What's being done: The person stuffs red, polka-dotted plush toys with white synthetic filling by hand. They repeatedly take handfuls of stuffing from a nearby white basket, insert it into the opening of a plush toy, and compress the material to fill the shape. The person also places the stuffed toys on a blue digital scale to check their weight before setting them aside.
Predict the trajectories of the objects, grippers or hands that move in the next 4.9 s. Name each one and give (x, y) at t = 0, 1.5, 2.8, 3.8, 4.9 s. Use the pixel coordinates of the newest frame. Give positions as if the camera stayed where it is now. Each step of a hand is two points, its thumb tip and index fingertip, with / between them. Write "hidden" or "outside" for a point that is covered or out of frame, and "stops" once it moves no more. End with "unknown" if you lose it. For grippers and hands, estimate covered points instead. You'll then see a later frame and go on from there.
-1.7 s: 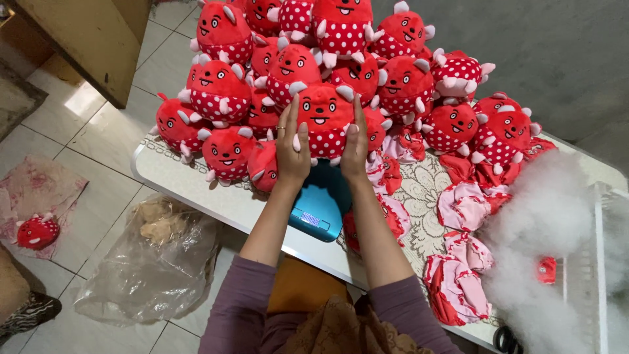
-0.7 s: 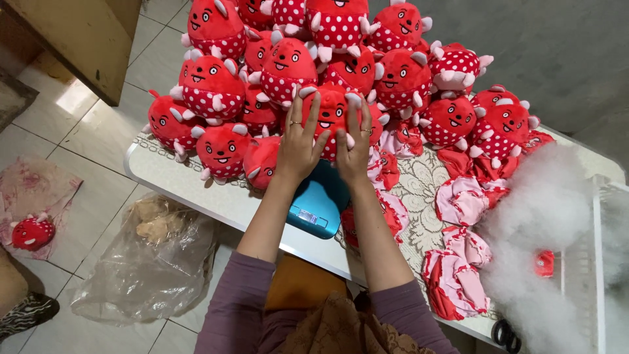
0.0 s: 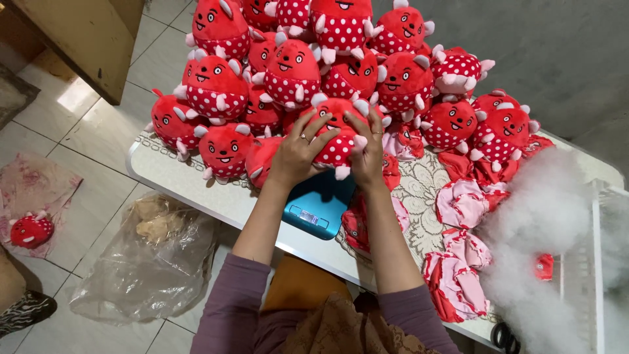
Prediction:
red polka-dot plush toy: (335, 134) (325, 182) (325, 182) (413, 179) (457, 184)
left hand: (337, 163)/(340, 130) (332, 148)/(328, 134) (325, 142)/(320, 138) (406, 158)/(403, 150) (451, 196)/(459, 168)
right hand: (358, 144)/(348, 115) (346, 147)/(345, 135) (338, 158)/(343, 149) (438, 161)/(431, 158) (444, 201)/(450, 200)

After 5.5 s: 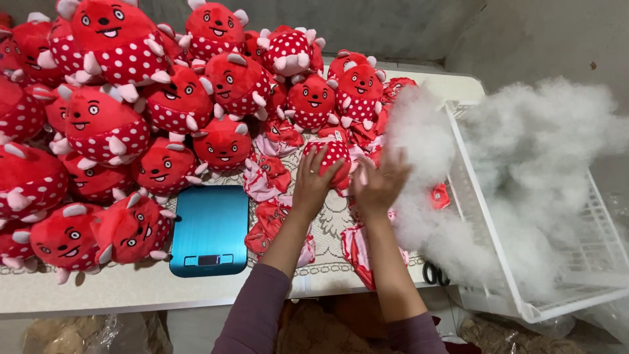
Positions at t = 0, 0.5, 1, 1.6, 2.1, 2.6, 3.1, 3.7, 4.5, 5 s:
tuft of white stuffing: hidden hidden hidden (397, 165) (347, 164) (335, 182) hidden hidden hidden hidden
left hand: (337, 178)/(343, 160) (354, 184)/(362, 163) (369, 176)/(369, 172) (346, 168)/(348, 162) (332, 182)/(331, 154) (326, 175)/(326, 152) (327, 174)/(328, 156) (324, 174)/(323, 152) (326, 178)/(330, 153) (374, 186)/(385, 160)
right hand: (361, 163)/(360, 158) (391, 179)/(388, 165) (366, 187)/(362, 153) (382, 173)/(402, 143) (349, 175)/(344, 158) (331, 180)/(332, 175) (334, 169)/(331, 153) (327, 175)/(333, 160) (331, 183)/(333, 163) (380, 185)/(383, 170)

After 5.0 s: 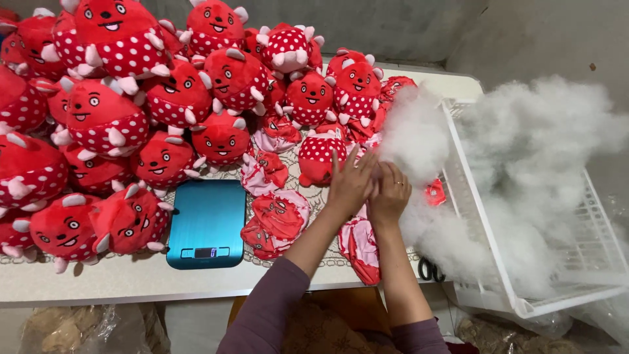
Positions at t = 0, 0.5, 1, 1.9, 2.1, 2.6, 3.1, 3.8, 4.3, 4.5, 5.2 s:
red polka-dot plush toy: (320, 157) (320, 157) (322, 153) (326, 150) (326, 150) (326, 151) (323, 150) (320, 148) (322, 149) (323, 148) (316, 145)
tuft of white stuffing: hidden hidden (392, 163) (339, 173) (328, 174) hidden hidden hidden hidden hidden hidden
left hand: (370, 179)/(380, 153) (370, 174)/(377, 168) (348, 163)/(352, 158) (325, 173)/(322, 141) (321, 168)/(315, 140) (325, 167)/(322, 146) (322, 167)/(315, 145) (324, 167)/(322, 147) (323, 170)/(317, 144) (323, 182)/(317, 144) (323, 165)/(317, 145)
right hand: (375, 178)/(378, 163) (375, 172)/(370, 146) (389, 165)/(386, 153) (338, 168)/(335, 160) (333, 179)/(329, 169) (333, 167)/(337, 155) (327, 173)/(321, 149) (327, 150)/(324, 140) (331, 156)/(324, 141) (328, 162)/(324, 142) (325, 149)/(320, 130)

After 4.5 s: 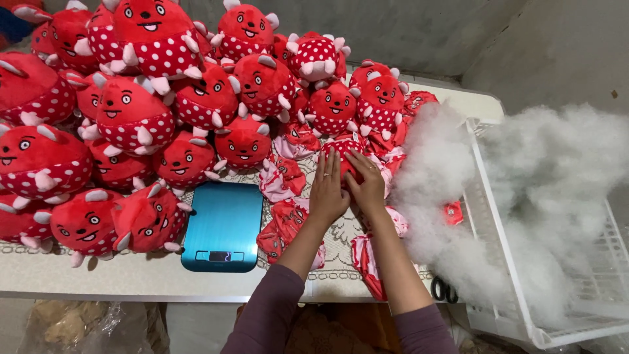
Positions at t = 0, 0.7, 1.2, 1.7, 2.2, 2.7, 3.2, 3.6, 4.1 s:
left hand: (340, 192)/(338, 154) (341, 176)/(338, 155) (330, 179)/(334, 158) (335, 178)/(338, 154) (336, 176)/(342, 159) (331, 174)/(341, 160) (350, 180)/(354, 171) (347, 181)/(341, 176) (346, 175)/(350, 162)
right hand: (347, 173)/(345, 153) (344, 160)/(341, 140) (343, 157)/(339, 152) (350, 167)/(343, 143) (343, 178)/(357, 150) (338, 177)/(345, 164) (353, 173)/(356, 170) (346, 175)/(355, 154) (350, 176)/(353, 165)

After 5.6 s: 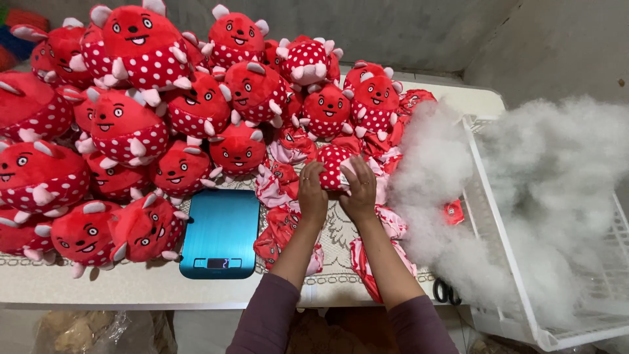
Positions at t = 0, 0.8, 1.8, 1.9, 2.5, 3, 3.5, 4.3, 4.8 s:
left hand: (314, 184)/(324, 171) (328, 187)/(337, 168) (328, 189)/(330, 166) (327, 188)/(331, 168) (347, 195)/(340, 170) (341, 197)/(347, 170) (332, 193)/(340, 169) (333, 183)/(334, 174) (335, 184)/(343, 177)
right hand: (337, 180)/(341, 166) (343, 176)/(350, 175) (348, 177)/(360, 164) (346, 177)/(356, 163) (346, 174)/(362, 162) (351, 176)/(351, 172) stops

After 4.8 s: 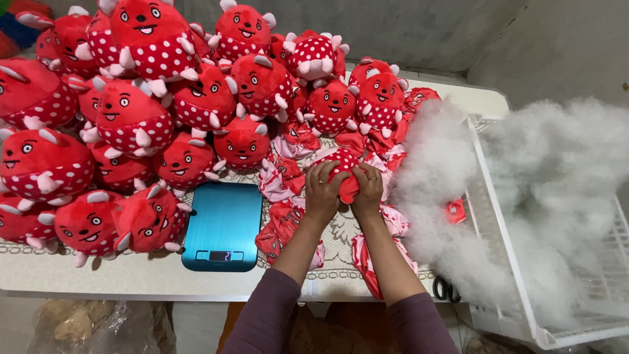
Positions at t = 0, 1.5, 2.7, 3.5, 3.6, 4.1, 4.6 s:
red polka-dot plush toy: (341, 174) (339, 170) (339, 165) (344, 168) (344, 169) (333, 162) (315, 165)
left hand: (338, 179)/(346, 173) (337, 175)/(331, 170) (337, 179)/(337, 160) (343, 179)/(325, 151) (343, 179)/(318, 148) (317, 168)/(308, 147) (310, 169)/(302, 140)
right hand: (351, 172)/(353, 169) (340, 175)/(352, 163) (341, 174)/(348, 161) (365, 149)/(363, 148) (364, 150)/(363, 151) (328, 188)/(359, 144) (331, 169)/(326, 145)

